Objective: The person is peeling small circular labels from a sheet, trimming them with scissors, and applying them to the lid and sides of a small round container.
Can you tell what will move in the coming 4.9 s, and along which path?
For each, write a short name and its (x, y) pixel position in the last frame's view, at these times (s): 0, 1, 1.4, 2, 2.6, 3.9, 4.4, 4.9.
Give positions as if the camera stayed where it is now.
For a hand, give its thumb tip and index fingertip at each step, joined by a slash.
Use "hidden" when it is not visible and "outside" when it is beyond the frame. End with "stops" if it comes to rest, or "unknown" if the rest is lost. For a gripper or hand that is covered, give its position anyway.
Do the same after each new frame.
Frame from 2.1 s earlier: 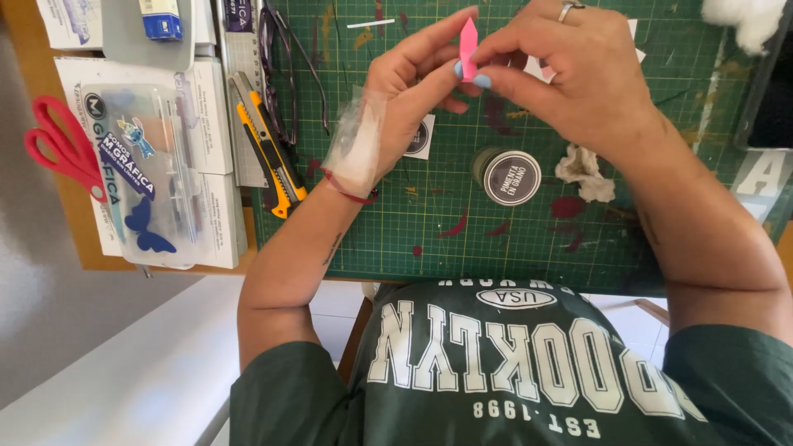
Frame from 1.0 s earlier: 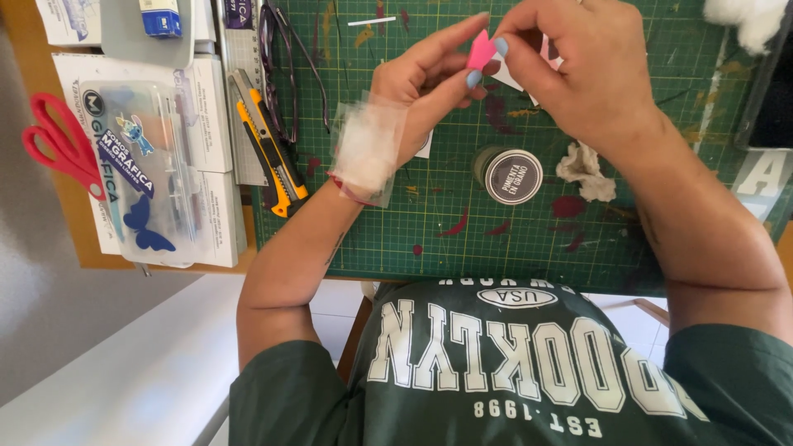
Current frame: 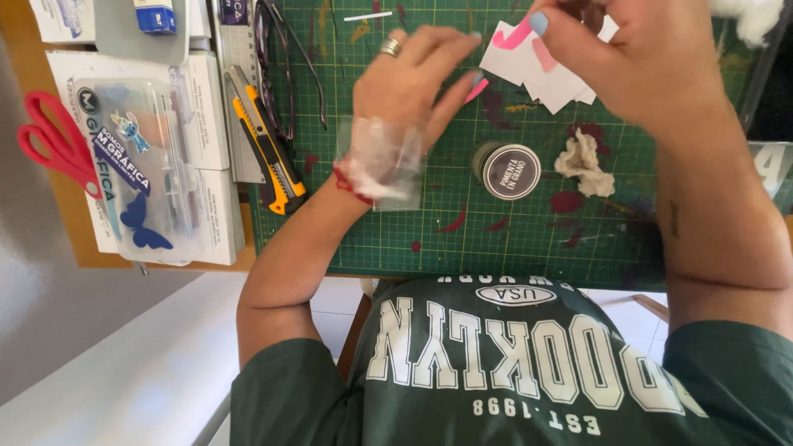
wide pink tape strip: (512, 35) (505, 122) (535, 126) (533, 181) (521, 182) (520, 184) (518, 180) (527, 173)
left hand: (473, 70)/(478, 43) (502, 107)/(488, 95) (508, 141)/(505, 137) (487, 204)/(501, 184) (483, 201)/(497, 187) (487, 201)/(504, 193) (478, 202)/(503, 196) (495, 204)/(508, 191)
right hand: (555, 24)/(550, 54) (513, 114)/(500, 104) (523, 130)/(528, 128) (532, 171)/(544, 168) (527, 165)/(550, 165) (536, 144)/(564, 178) (532, 150)/(565, 176) (523, 151)/(572, 176)

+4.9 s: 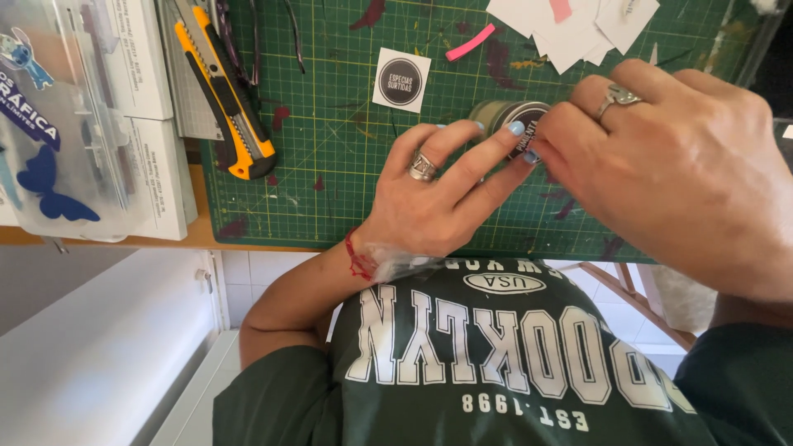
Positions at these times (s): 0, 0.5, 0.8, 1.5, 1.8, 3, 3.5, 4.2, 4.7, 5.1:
left hand: (513, 174)/(525, 159) (516, 173)/(525, 157) (525, 171)/(524, 157) (524, 164)/(530, 157) (521, 165)/(530, 160) (504, 178)/(506, 171) (509, 180)/(513, 167) (529, 170)/(535, 155) (525, 171)/(532, 158) (520, 167)/(531, 149)
right hand: (538, 114)/(592, 145) (547, 116)/(581, 120) (556, 101)/(577, 121) (548, 109)/(574, 121) (551, 116)/(572, 115) (567, 121)/(579, 127) (551, 129)/(569, 136) stops

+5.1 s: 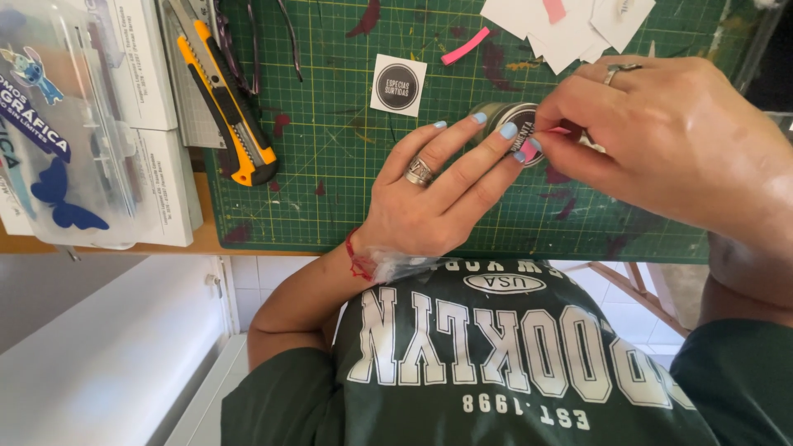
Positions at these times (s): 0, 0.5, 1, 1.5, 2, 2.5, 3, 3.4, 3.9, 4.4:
small jar with black round label: (517, 130) (517, 130) (518, 130) (518, 130) (521, 129) (521, 129) (521, 131) (517, 134) (506, 150) (505, 147)
wide pink tape strip: (530, 147) (529, 146) (530, 144) (530, 143) (541, 129) (536, 134) (536, 135) (536, 131) (519, 158) (523, 155)
left hand: (511, 170)/(521, 151) (516, 169)/(529, 153) (512, 170)/(530, 152) (513, 169)/(530, 152) (514, 175)/(530, 153) (511, 174)/(532, 151) (514, 180)/(528, 158) (492, 181)/(499, 171) (490, 182)/(509, 159) (495, 180)/(509, 165)
right hand: (539, 132)/(564, 137) (540, 130)/(564, 140) (546, 127)/(566, 136) (545, 128)/(564, 133) (558, 125)/(568, 113) (556, 114)/(572, 115) (557, 119)/(564, 106) (545, 126)/(542, 105) (539, 145)/(544, 128) (569, 122)/(557, 136)

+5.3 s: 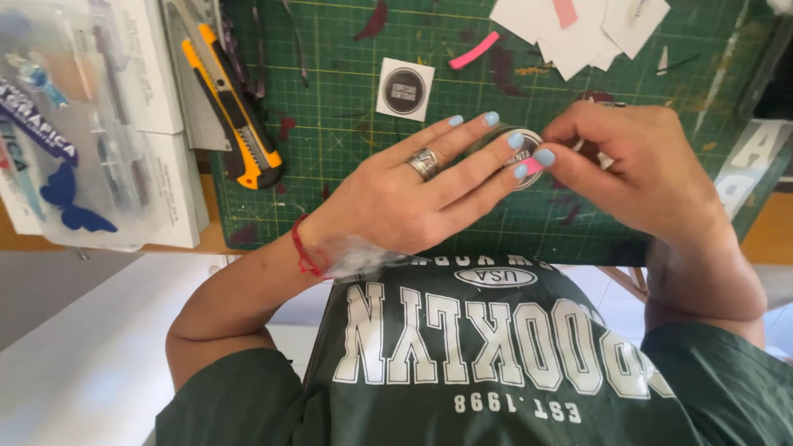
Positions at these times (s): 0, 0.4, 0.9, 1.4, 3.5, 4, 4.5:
small jar with black round label: (517, 155) (521, 151) (514, 162) (518, 151) (539, 148) (533, 150) (533, 150)
wide pink tape strip: (532, 165) (540, 165) (529, 171) (534, 161) (568, 150) (570, 152) (549, 154)
left hand: (501, 191)/(525, 167) (504, 178)/(531, 165) (497, 193)/(509, 181) (510, 178)/(506, 163) (534, 189)/(551, 155) (533, 140)/(554, 123) (573, 127)/(590, 117)
right hand: (543, 152)/(551, 156) (570, 126)/(560, 144) (683, 81)/(650, 99) (604, 211)/(592, 191) unknown

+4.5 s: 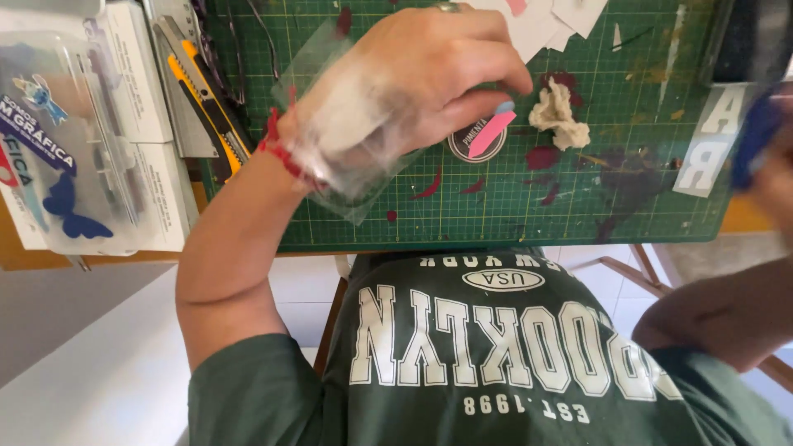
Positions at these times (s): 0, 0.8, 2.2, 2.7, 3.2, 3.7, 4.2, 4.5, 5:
wide pink tape strip: (491, 134) (497, 133) (491, 140) (485, 139) (485, 139) (480, 143) (482, 144) (479, 147) (485, 141)
blue-handled scissors: (756, 130) (577, 178) (575, 177) (640, 70) (617, 32) (592, 25) stops
small square pink tape piece: hidden hidden (526, 117) (462, 9) (457, 16) stops
left hand: (506, 105)/(519, 94) (512, 81)/(503, 93) (525, 89)/(508, 95) outside (487, 145)/(492, 45) (477, 165)/(481, 106) stops
right hand: (726, 182)/(729, 134) (606, 225)/(621, 169) (601, 212)/(611, 172) (648, 114)/(674, 72) (624, 79)/(658, 19) (482, 178)/(486, 162) (468, 163)/(479, 147) (469, 165)/(496, 139) (479, 147)/(483, 156)

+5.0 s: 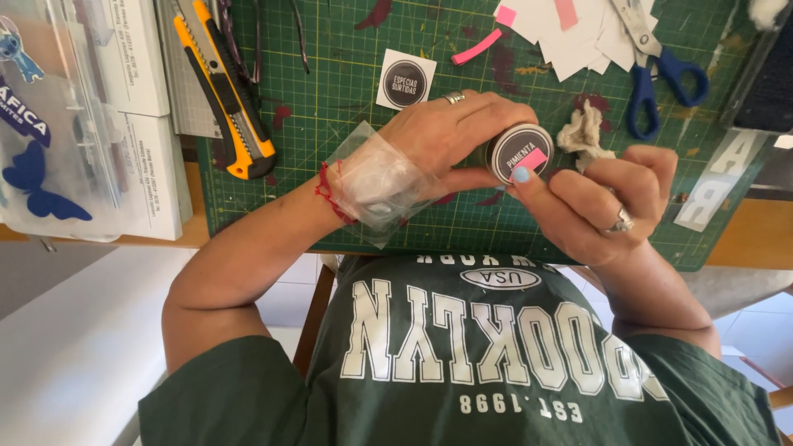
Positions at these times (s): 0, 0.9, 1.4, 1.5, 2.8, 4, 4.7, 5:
small jar with black round label: (520, 154) (521, 155) (522, 153) (526, 151) (523, 152) (540, 158) stops
wide pink tape strip: (530, 161) (527, 167) (531, 163) (533, 161) (537, 157) (609, 123) (655, 34) outside
left hand: (515, 183)/(532, 124) (515, 187)/(532, 127) (521, 182)/(532, 124) (529, 178)/(533, 123) (527, 175)/(539, 108) (588, 130)/(592, 107) (648, 18)/(645, 31) outside
right hand: (521, 165)/(525, 176) (522, 179)/(535, 168) (529, 177)/(537, 168) (533, 182)/(542, 162) (572, 149)/(560, 135) (637, 98)/(650, 110) (690, 60)/(730, 17) (646, 97)/(680, 60)

